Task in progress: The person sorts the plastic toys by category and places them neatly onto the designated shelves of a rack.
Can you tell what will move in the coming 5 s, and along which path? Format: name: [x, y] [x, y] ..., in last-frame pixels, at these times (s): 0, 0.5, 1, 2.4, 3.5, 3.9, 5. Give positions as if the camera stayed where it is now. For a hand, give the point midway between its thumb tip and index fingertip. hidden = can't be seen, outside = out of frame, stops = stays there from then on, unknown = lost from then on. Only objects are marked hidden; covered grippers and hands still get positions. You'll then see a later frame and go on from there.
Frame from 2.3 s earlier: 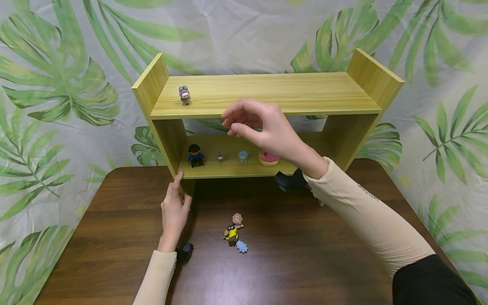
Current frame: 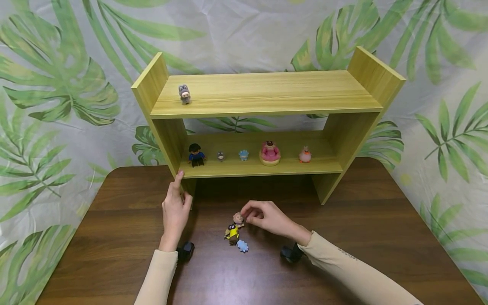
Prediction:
pink lion figurine: [239, 219] [239, 219] [238, 220] [242, 219] [244, 209] [245, 203] [249, 187]
right hand: [248, 216] [245, 217] [241, 217] [246, 216] [246, 208] [247, 202] [250, 186]

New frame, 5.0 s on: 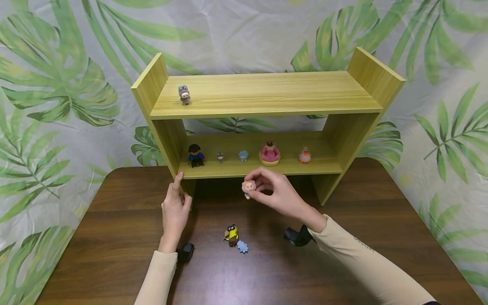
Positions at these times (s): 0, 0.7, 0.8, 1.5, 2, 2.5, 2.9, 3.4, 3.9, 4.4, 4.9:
pink lion figurine: [249, 188] [250, 179] [250, 177] [251, 166] [249, 157] [247, 145] [245, 136] [241, 118] [235, 99] [226, 92] [223, 90]
right hand: [250, 187] [251, 178] [251, 177] [253, 166] [252, 157] [250, 145] [248, 135] [245, 118] [238, 99] [229, 91] [225, 89]

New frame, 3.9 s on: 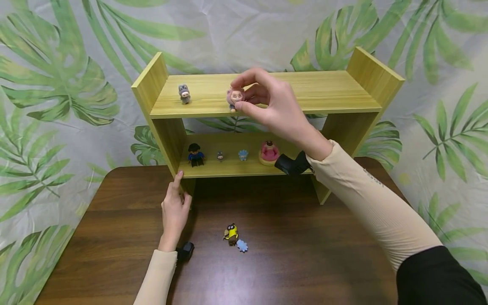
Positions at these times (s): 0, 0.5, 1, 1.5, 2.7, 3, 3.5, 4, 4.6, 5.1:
pink lion figurine: [235, 98] [226, 91] [223, 90] stops
right hand: [238, 98] [229, 90] [225, 88] [225, 89] [251, 101] [256, 107] [260, 126] [261, 148] [257, 172] [252, 191]

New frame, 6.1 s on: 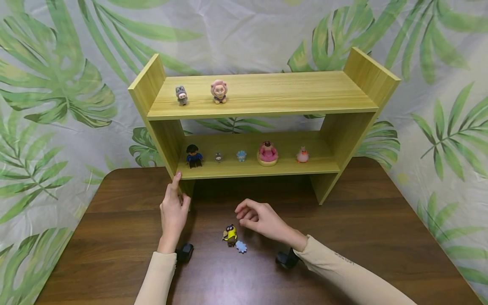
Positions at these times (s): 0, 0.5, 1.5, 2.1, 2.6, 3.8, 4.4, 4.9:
yellow minion figurine: [230, 235] [230, 235] [230, 234] [230, 235] [231, 234] [244, 215] [251, 205] [257, 194]
right hand: [242, 217] [239, 224] [234, 232] [233, 233] [233, 234] [246, 213] [252, 201] [258, 190]

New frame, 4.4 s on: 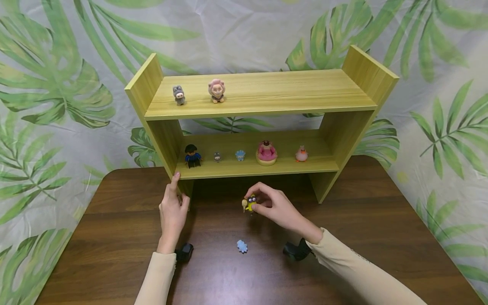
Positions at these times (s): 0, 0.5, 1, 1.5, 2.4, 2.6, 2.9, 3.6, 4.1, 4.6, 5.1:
yellow minion figurine: [250, 204] [256, 194] [259, 186] [262, 178] [266, 159] [266, 153] [264, 144] [264, 122] [266, 107] [266, 93] [261, 84]
right hand: [252, 200] [257, 190] [261, 182] [264, 174] [268, 155] [268, 150] [267, 139] [269, 118] [271, 103] [270, 88] [264, 77]

